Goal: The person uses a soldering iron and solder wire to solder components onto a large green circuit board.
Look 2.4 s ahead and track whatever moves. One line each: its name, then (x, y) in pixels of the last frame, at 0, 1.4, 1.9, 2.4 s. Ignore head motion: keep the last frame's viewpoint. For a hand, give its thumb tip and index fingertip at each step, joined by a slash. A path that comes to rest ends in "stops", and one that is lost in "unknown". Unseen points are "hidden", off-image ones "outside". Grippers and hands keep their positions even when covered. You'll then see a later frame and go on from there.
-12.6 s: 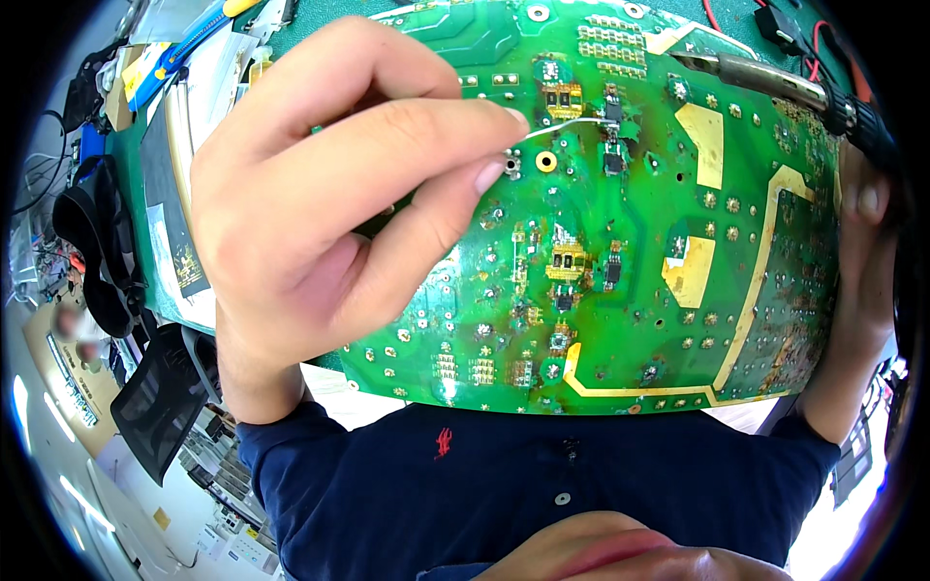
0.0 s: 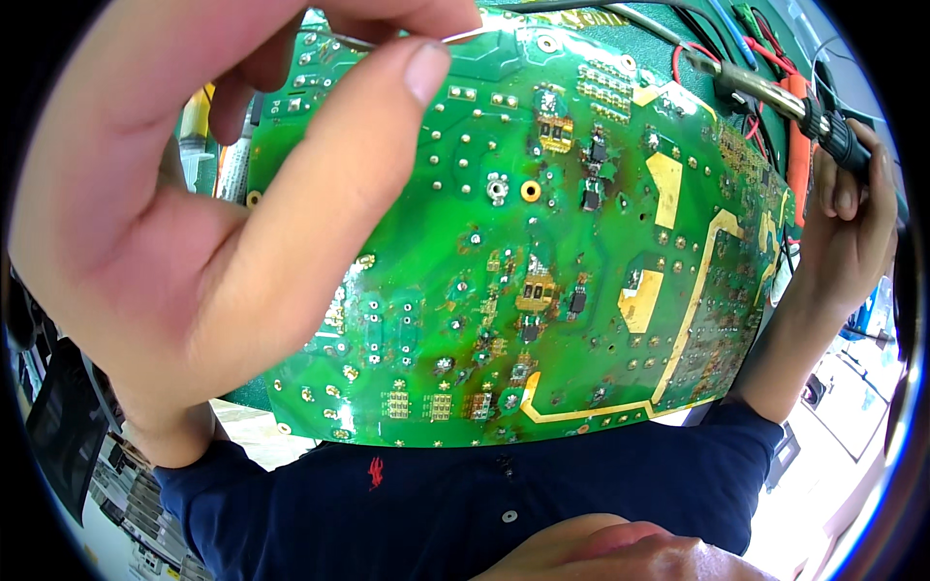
soldering iron with black handle: (817, 122) (828, 181) (817, 174) (888, 217)
thin silver solder wire: (453, 38) (340, 70) (356, 69) (348, 59)
left hand: (411, 59)/(470, 21) (281, 102)/(315, 61) (311, 104)/(313, 71) (300, 98)/(297, 63)

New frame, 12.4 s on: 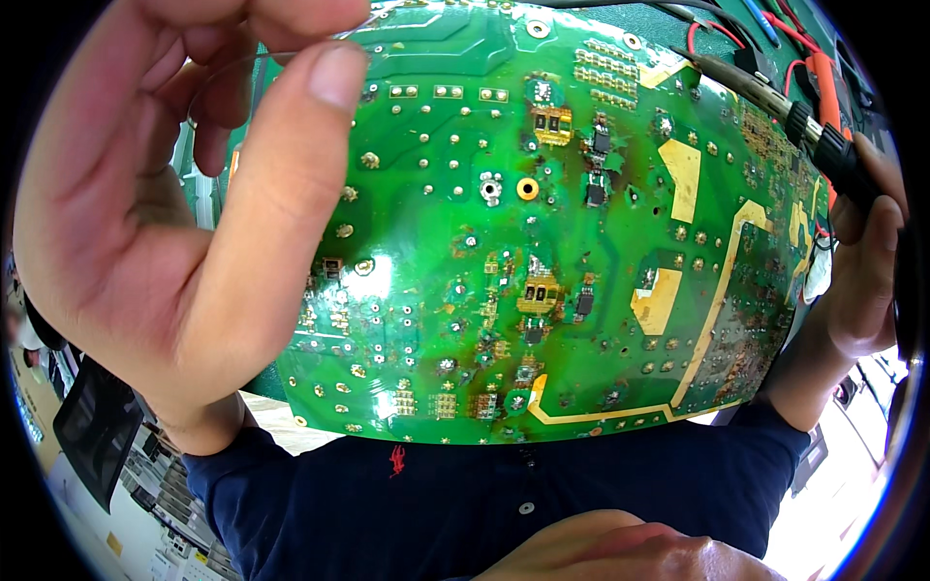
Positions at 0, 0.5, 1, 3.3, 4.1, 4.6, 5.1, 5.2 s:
soldering iron with black handle: hidden hidden (802, 258) (818, 196) (808, 197) (875, 163) hidden hidden
thin silver solder wire: (372, 22) (275, 57) (273, 56) (273, 63) (322, 38) (359, 22) (354, 1) (341, 2)
left hand: (332, 60)/outside (312, 62)/outside (336, 57)/outside (335, 67)/outside (331, 66)/outside (323, 65)/outside (314, 52)/outside (314, 45)/outside

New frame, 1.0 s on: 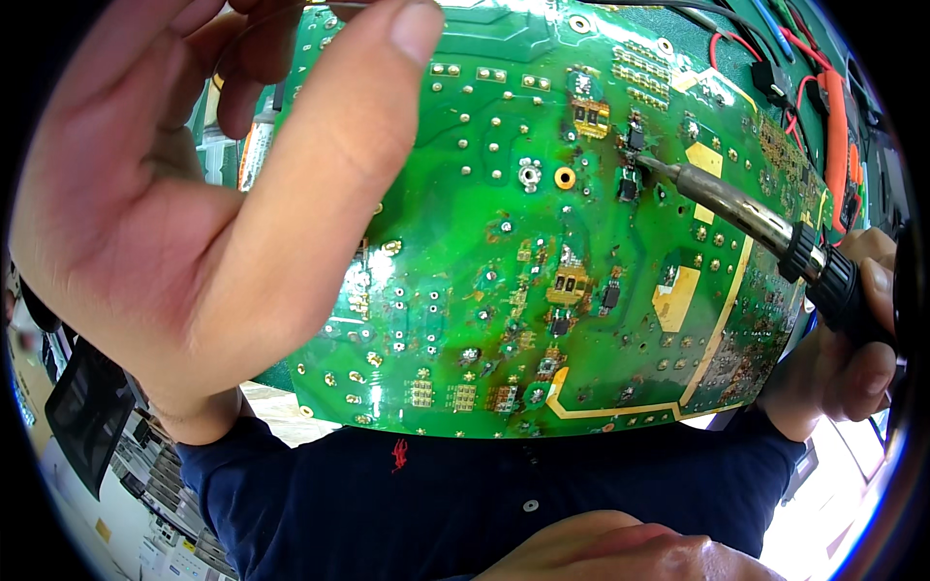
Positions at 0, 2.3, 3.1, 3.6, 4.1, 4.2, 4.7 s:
soldering iron with black handle: (811, 261) (827, 205) (818, 206) (881, 179) hidden hidden hidden
thin silver solder wire: (349, 4) (349, 11) outside outside outside outside hidden
left hand: (417, 15)/outside (416, 25)/outside (414, 22)/outside (403, 21)/outside (391, 8)/outside (393, 1)/outside (385, 9)/outside

